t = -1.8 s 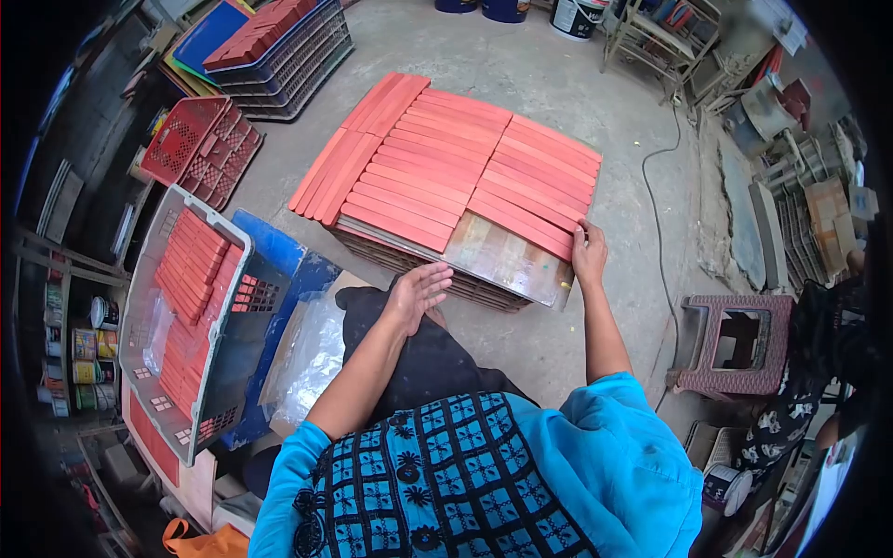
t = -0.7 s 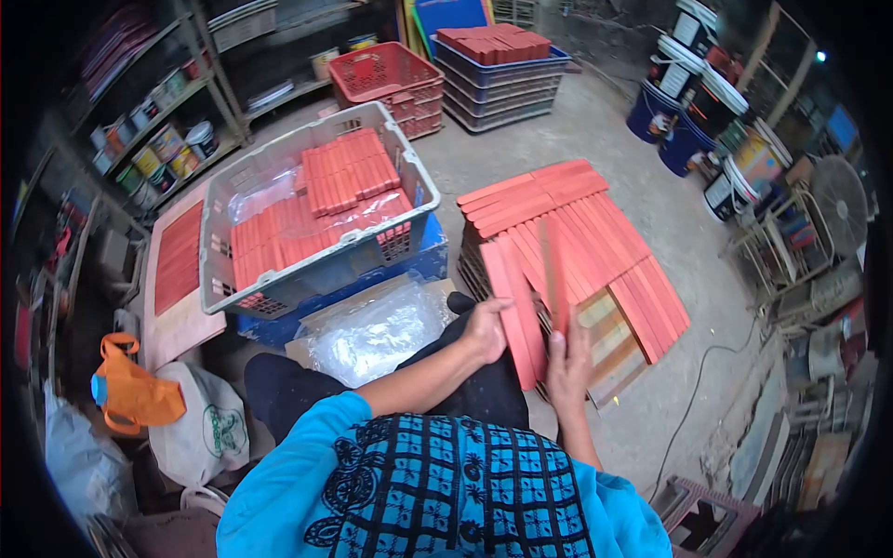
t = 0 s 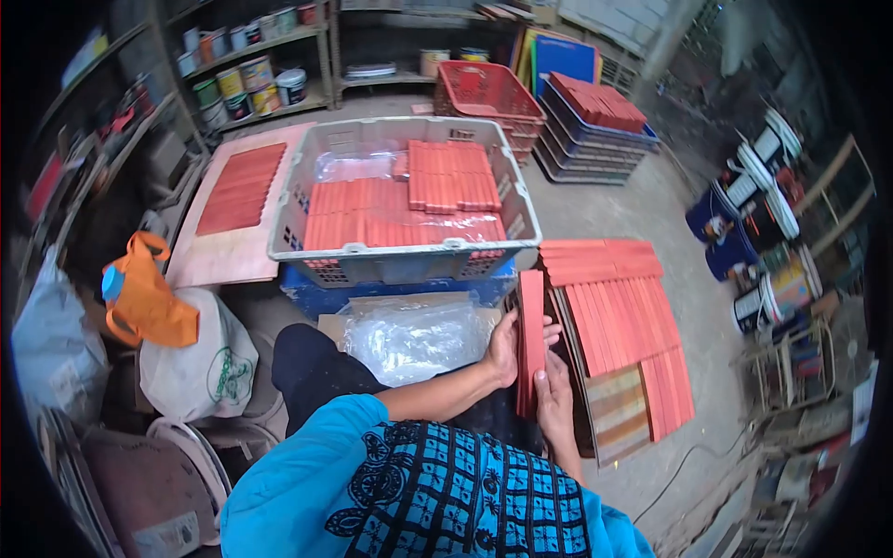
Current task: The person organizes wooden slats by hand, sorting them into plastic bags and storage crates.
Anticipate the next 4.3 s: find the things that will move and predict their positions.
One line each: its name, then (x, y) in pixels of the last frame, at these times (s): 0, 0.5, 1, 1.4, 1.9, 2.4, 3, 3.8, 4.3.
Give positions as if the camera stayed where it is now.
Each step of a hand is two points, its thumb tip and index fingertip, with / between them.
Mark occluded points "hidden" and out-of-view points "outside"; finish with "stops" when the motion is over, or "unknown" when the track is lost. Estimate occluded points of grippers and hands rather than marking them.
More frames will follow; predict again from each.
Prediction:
small bunch of red wooden slats: (530, 342) (452, 211) (392, 176) stops
left hand: (515, 309)/(550, 319) (450, 313)/(464, 312) (399, 318)/(404, 307) (399, 316)/(406, 305) (401, 319)/(406, 306) (413, 386)/(408, 380) (414, 395)/(405, 402) (399, 353)/(400, 347) (395, 381)/(395, 377)
right hand: (541, 371)/(544, 349) (451, 233)/(463, 206) (378, 176)/(390, 166) (382, 177)/(388, 161) (372, 181)/(381, 159) (400, 307)/(392, 306) (410, 367)/(401, 344) (416, 354)/(411, 351) (420, 325)/(414, 312)

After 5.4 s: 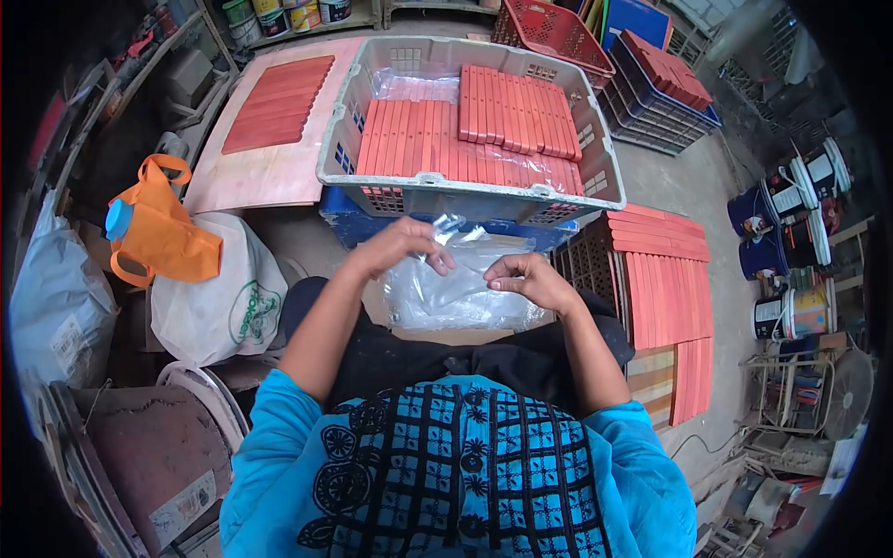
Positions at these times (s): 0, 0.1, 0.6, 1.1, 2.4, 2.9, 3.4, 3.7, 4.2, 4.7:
clear plastic sheet: (458, 272) (442, 253) (409, 179) (441, 93) (443, 133) (461, 160) (460, 146) (464, 154) (468, 101) (455, 169)
left hand: (434, 250)/(439, 259) (417, 223)/(421, 232) (304, 116)/(318, 116) (328, 58)/(343, 53) (404, 129)/(406, 107) (405, 166)/(403, 161) (422, 121)/(425, 111) (427, 156)/(433, 130) (406, 107)/(425, 96) (397, 153)/(394, 143)
right hand: (493, 285)/(490, 280) (499, 276)/(496, 274) (517, 233)/(517, 228) (558, 125)/(583, 97) (502, 137)/(504, 137) (536, 175)/(523, 159) (529, 133)/(514, 124) (531, 143)/(519, 137) (531, 102)/(513, 85) (528, 185)/(516, 164)

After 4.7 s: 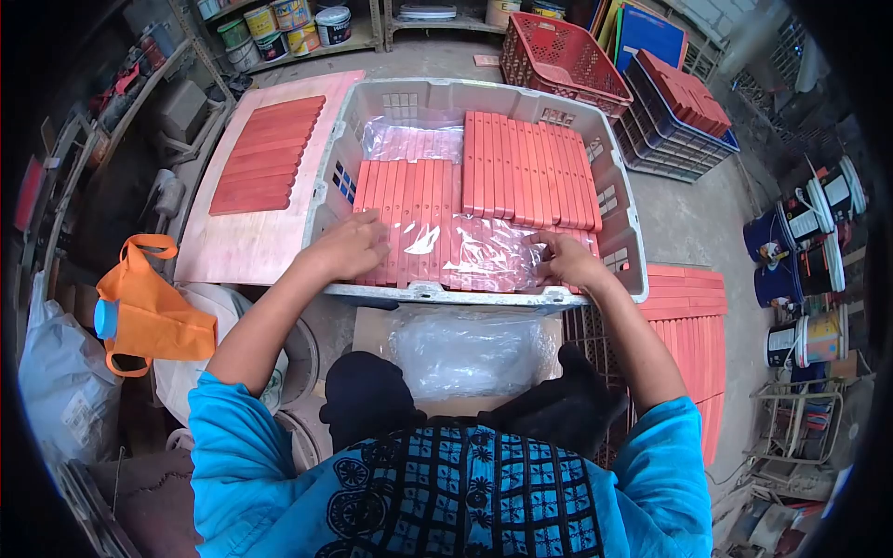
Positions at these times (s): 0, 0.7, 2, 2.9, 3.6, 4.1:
clear plastic sheet: (458, 248) (469, 250) (499, 245) (469, 246) stops
left hand: (389, 247)/(386, 227) (442, 269)/(439, 256) (433, 255)/(428, 252) (350, 326)/(391, 314) (311, 304)/(349, 277) (315, 307)/(351, 280)
right hand: (540, 274)/(527, 246) (522, 276)/(511, 247) (683, 403)/(685, 392) (483, 360)/(480, 344) (463, 345)/(461, 329) (467, 361)/(458, 353)

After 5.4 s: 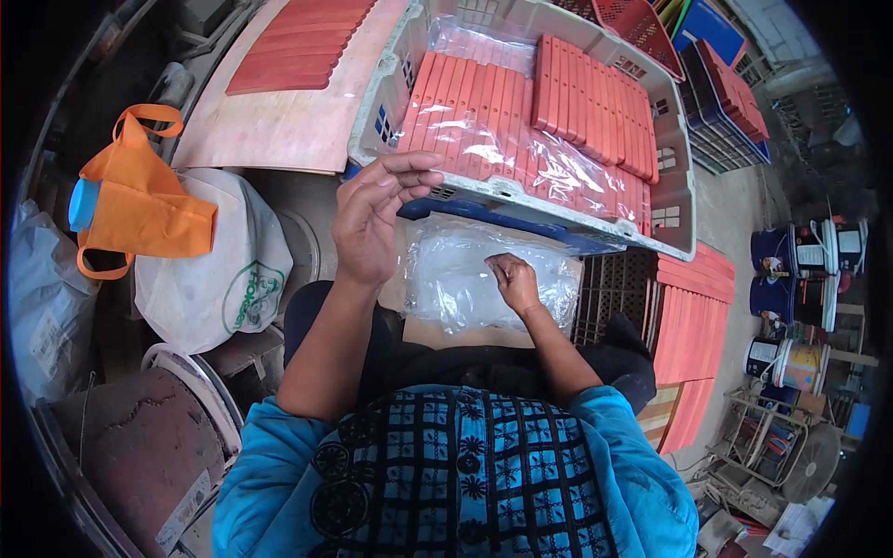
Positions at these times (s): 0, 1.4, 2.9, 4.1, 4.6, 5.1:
clear plastic sheet: (486, 276) (509, 106) hidden (475, 88) (484, 93) (501, 86)
left hand: (384, 177)/(425, 158) (471, 112)/(427, 35) unknown
right hand: (495, 266)/(490, 260) (578, 67)/(570, 62) (563, 79)/(564, 72) (736, 291)/(740, 280) (678, 429)/(681, 431) (702, 406)/(708, 412)

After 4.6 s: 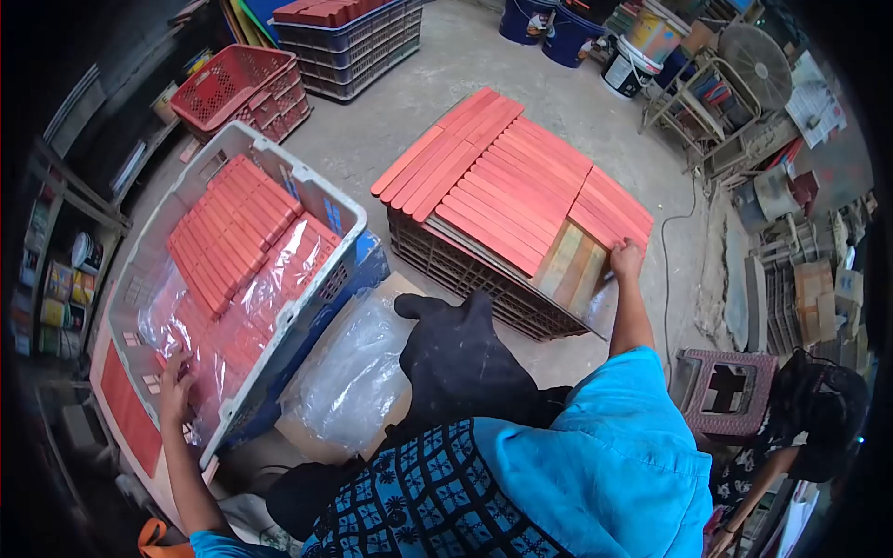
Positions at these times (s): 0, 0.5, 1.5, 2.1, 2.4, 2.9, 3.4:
clear plastic sheet: (188, 339) (182, 333) (182, 340) (184, 339) (183, 344) (175, 361) (173, 358)
red wooden slat stack: (624, 194) (622, 189) (619, 195) (578, 150) (255, 180) (170, 297) (180, 296)
left hand: (189, 378)/(187, 354) (186, 360)/(193, 357) (183, 355)/(186, 355) (206, 364)/(191, 347) stops
right hand: (618, 245)/(625, 239) (615, 195)/(628, 188) (609, 200)/(618, 192) (581, 123)/(569, 128) (230, 163)/(233, 153) (152, 295)/(150, 271) (166, 296)/(157, 275)

